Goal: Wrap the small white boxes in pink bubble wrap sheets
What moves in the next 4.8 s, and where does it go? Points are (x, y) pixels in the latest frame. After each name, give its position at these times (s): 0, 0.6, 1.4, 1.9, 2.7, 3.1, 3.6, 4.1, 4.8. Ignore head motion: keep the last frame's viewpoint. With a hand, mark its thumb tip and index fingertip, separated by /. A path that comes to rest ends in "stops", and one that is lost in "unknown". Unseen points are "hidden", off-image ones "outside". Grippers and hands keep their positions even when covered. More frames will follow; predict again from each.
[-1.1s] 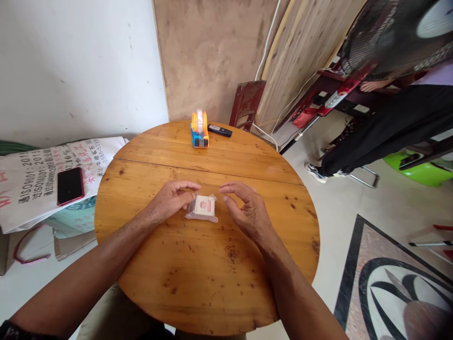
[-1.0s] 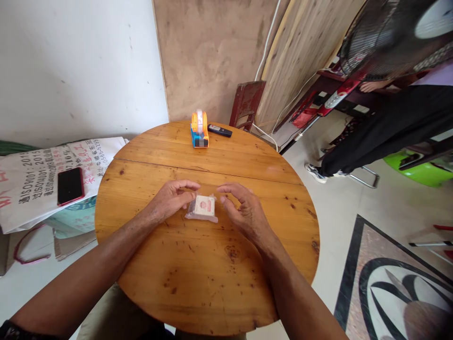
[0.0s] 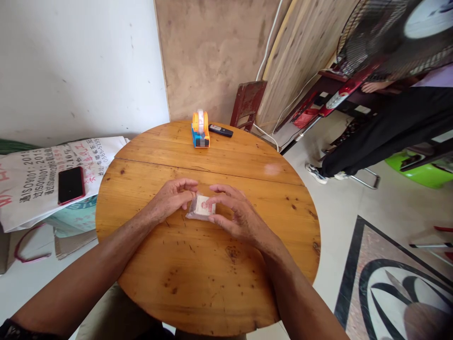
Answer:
small white box with red logo: (205, 206) (206, 208) (215, 216) (212, 202) hidden hidden (214, 200) stops
pink bubble wrap sheet: (201, 212) (207, 213) (214, 213) (211, 199) (208, 202) (210, 203) (215, 197) (216, 194) (215, 186)
left hand: (198, 194)/(199, 185) (206, 208)/(206, 189) (210, 229)/(219, 197) (210, 216)/(205, 181) (192, 202)/(206, 173) (197, 210)/(214, 182) (196, 194)/(200, 175) (202, 192)/(193, 179) (186, 188)/(185, 176)
right hand: (212, 215)/(208, 206) (218, 197)/(214, 200) (233, 174)/(230, 181) (208, 219)/(208, 188) (202, 202)/(214, 201) (218, 189)/(219, 199) (237, 180)/(238, 190) (234, 179)/(233, 185) (242, 185)/(242, 173)

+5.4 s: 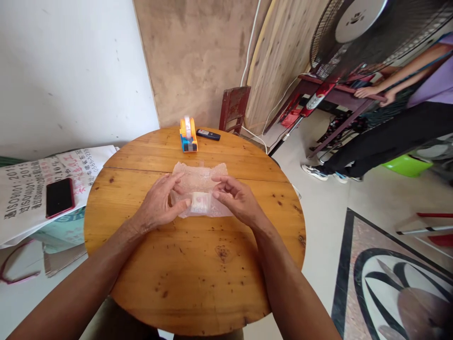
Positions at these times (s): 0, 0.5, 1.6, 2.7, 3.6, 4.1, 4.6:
small white box with red logo: (201, 202) (201, 202) (201, 202) (201, 202) (253, 193) (198, 201) (153, 181)
pink bubble wrap sheet: (201, 191) (198, 210) (199, 207) (194, 205) (181, 207) (184, 205) (187, 208)
left hand: (187, 201)/(187, 173) (184, 205)/(192, 198) (195, 225)/(199, 190) (194, 215)/(190, 189) (192, 209)/(187, 207) (195, 212)/(194, 199) (200, 204)/(199, 193)
right hand: (214, 193)/(211, 181) (212, 202)/(214, 200) (234, 198)/(228, 185) (216, 186)/(209, 178) (252, 199)/(252, 179) (193, 211)/(198, 197) (148, 183)/(161, 182)

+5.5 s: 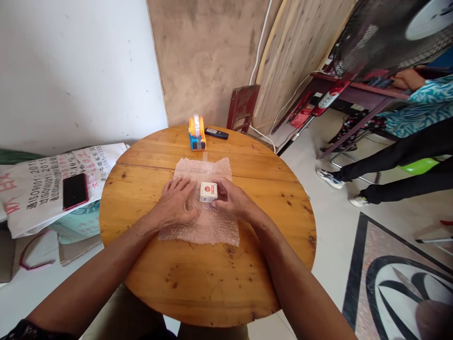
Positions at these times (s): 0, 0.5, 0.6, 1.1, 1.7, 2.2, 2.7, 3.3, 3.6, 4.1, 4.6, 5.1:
pink bubble wrap sheet: (201, 202) (200, 202) (199, 202) (199, 203) (200, 203) (200, 204) (199, 201) (204, 186) (202, 185) (202, 188) stops
left hand: (194, 209)/(195, 183) (186, 204)/(192, 181) (186, 204)/(191, 181) (186, 204)/(193, 181) (187, 204)/(192, 180) (194, 204)/(205, 186) (193, 203)/(206, 187) (199, 199)/(196, 195) (198, 193)/(195, 195) stops
right hand: (213, 204)/(209, 186) (210, 206)/(206, 191) (209, 207)/(204, 191) (209, 207)/(206, 192) (210, 207)/(206, 192) (216, 202)/(214, 187) (215, 233)/(213, 240) (218, 191)/(214, 193) (207, 201)/(211, 178) (211, 195)/(212, 196) stops

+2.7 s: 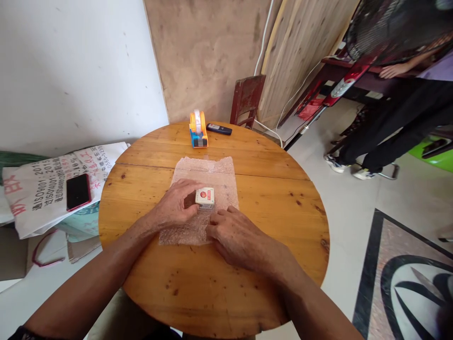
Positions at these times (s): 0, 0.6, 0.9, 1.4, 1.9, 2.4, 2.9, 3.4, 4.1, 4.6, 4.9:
pink bubble wrap sheet: (201, 202) (205, 186) (204, 185) stops
left hand: (194, 205)/(207, 187) (200, 201)/(197, 196) (198, 194)/(196, 196) (199, 197)/(195, 200) (199, 197)/(195, 198) stops
right hand: (217, 237)/(216, 243) (220, 191)/(216, 194) (208, 202)/(212, 177) (213, 196)/(214, 197) (213, 194)/(215, 196) (214, 193)/(215, 196) (215, 192)/(217, 196) (216, 192)/(218, 197) (218, 192)/(217, 196) (219, 191)/(213, 189) (204, 200)/(202, 197)

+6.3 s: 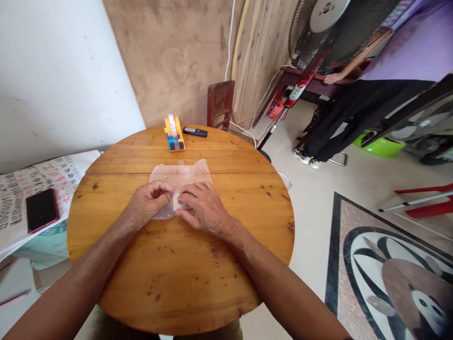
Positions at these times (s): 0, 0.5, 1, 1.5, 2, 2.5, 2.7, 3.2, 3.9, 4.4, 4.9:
pink bubble wrap sheet: (179, 189) (176, 190) (176, 190) (178, 189) (180, 188) (179, 188) (179, 188) (177, 187) (179, 184) (190, 187) (193, 188)
left hand: (173, 197)/(172, 193) (158, 201)/(152, 188) (162, 201)/(151, 206) (169, 199)/(166, 200) (172, 198)/(172, 198) (172, 199)/(167, 199) (172, 202)/(165, 206) (173, 198)/(170, 197) (182, 203)/(182, 199) (182, 203)/(186, 196) (183, 203)/(190, 198)
right hand: (176, 213)/(180, 205) (176, 211)/(181, 205) (176, 209)/(175, 203) (173, 209)/(174, 204) (175, 209)/(174, 203) (174, 211)/(176, 201) (174, 211)/(175, 201) (174, 210)/(176, 203) (183, 206)/(181, 201) (199, 188)/(196, 185) (204, 192)/(206, 181)

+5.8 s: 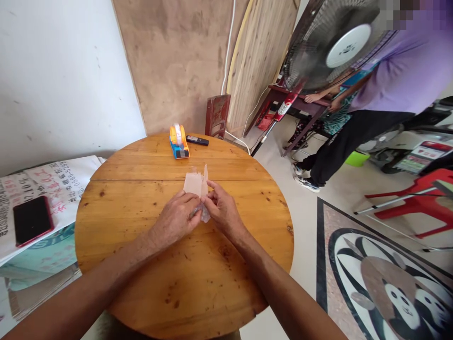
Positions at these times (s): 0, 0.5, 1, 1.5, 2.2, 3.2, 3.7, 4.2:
pink bubble wrap sheet: (198, 191) (195, 192) (195, 189) (195, 192) (194, 192) (195, 192) (198, 195) (201, 215)
left hand: (198, 208)/(203, 207) (193, 210)/(198, 195) (196, 206)/(197, 200) (193, 209)/(197, 201) (192, 209)/(202, 203) (192, 209)/(202, 202) (192, 207)/(191, 198) (192, 208)/(193, 208)
right hand: (203, 198)/(203, 183) (206, 212)/(200, 192) (206, 211)/(199, 189) (210, 195)/(208, 188) (208, 185)/(207, 181) (191, 178)/(198, 178) (198, 187)/(206, 187) (205, 220)/(197, 220)

